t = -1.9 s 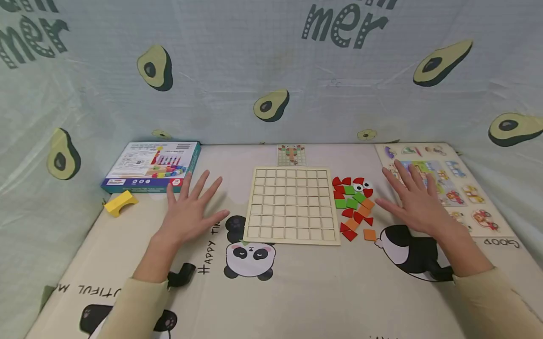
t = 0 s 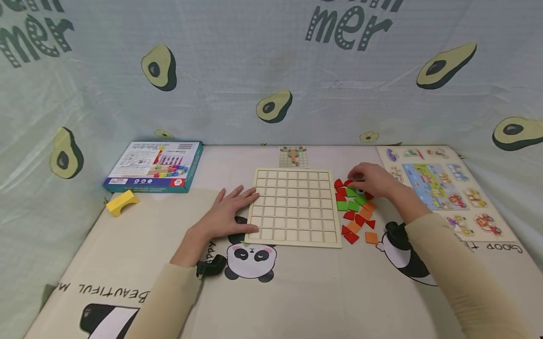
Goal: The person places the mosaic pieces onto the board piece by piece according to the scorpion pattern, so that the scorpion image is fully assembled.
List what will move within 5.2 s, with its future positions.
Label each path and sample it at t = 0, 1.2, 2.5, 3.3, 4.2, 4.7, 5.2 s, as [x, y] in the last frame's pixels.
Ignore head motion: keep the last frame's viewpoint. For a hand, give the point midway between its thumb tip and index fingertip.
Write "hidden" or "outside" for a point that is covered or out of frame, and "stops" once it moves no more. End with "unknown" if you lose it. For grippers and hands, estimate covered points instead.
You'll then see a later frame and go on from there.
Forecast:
red quarter-circle mosaic piece: [348, 183] [336, 175] [313, 176] stops
right hand: [344, 182] [333, 176] [310, 177] [318, 172] [334, 181] stops

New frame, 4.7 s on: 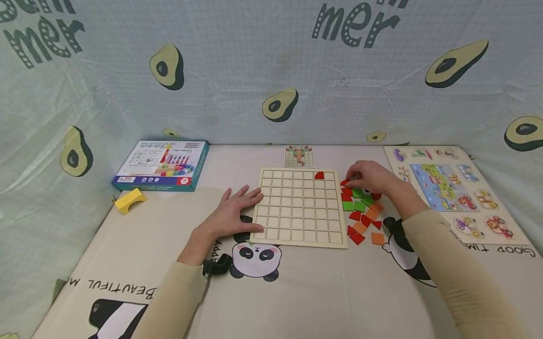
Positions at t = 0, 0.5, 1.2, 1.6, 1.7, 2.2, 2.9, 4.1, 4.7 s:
red quarter-circle mosaic piece: [344, 183] [345, 183] [346, 183] [347, 183] [347, 182] [346, 182] [333, 184] stops
right hand: [343, 184] [343, 182] [341, 184] [342, 185] [342, 184] [343, 181] [331, 181] [328, 184] [334, 181]

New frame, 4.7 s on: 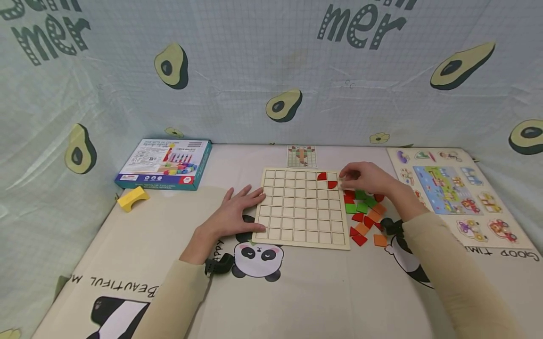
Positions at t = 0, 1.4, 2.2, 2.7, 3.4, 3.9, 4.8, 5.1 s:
green square mosaic piece: [361, 195] [361, 194] [341, 185] [326, 185] stops
right hand: [337, 182] [356, 193] [335, 181] [321, 181] [316, 182] [325, 178] [344, 190] [347, 193]

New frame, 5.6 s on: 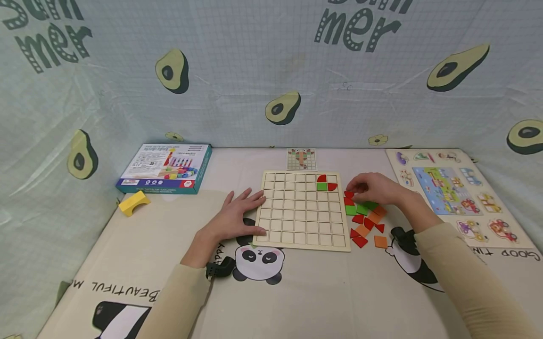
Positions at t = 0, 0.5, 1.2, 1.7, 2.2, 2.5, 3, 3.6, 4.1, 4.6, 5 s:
red quarter-circle mosaic piece: [350, 194] [350, 193] [353, 190] [352, 187] [348, 185] [342, 184] [332, 183] [323, 183] [318, 183] [313, 184] [309, 185]
right hand: [346, 195] [346, 196] [348, 194] [347, 190] [342, 186] [337, 185] [325, 184] [316, 186] [310, 185] [306, 184] [304, 184]

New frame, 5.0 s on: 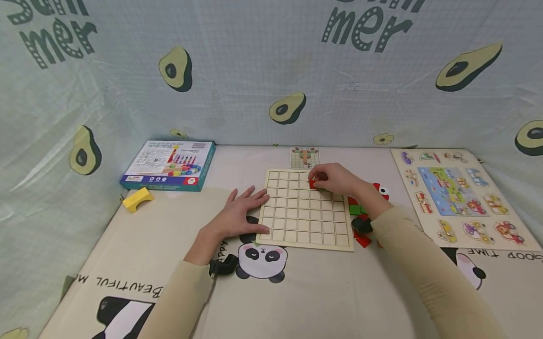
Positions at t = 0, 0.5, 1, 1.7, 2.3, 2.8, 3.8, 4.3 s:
right hand: [307, 183] [308, 185] [310, 186] [319, 181] [344, 180] [364, 185] [377, 191] [376, 193]

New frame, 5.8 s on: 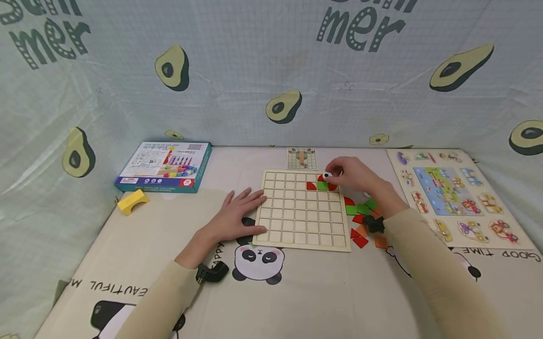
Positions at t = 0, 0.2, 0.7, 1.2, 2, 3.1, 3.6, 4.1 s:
white eye mosaic piece: [327, 175] [321, 175] [312, 174] stops
right hand: [323, 178] [316, 178] [307, 177] [306, 178] [314, 175] [362, 191] [368, 203] [370, 208]

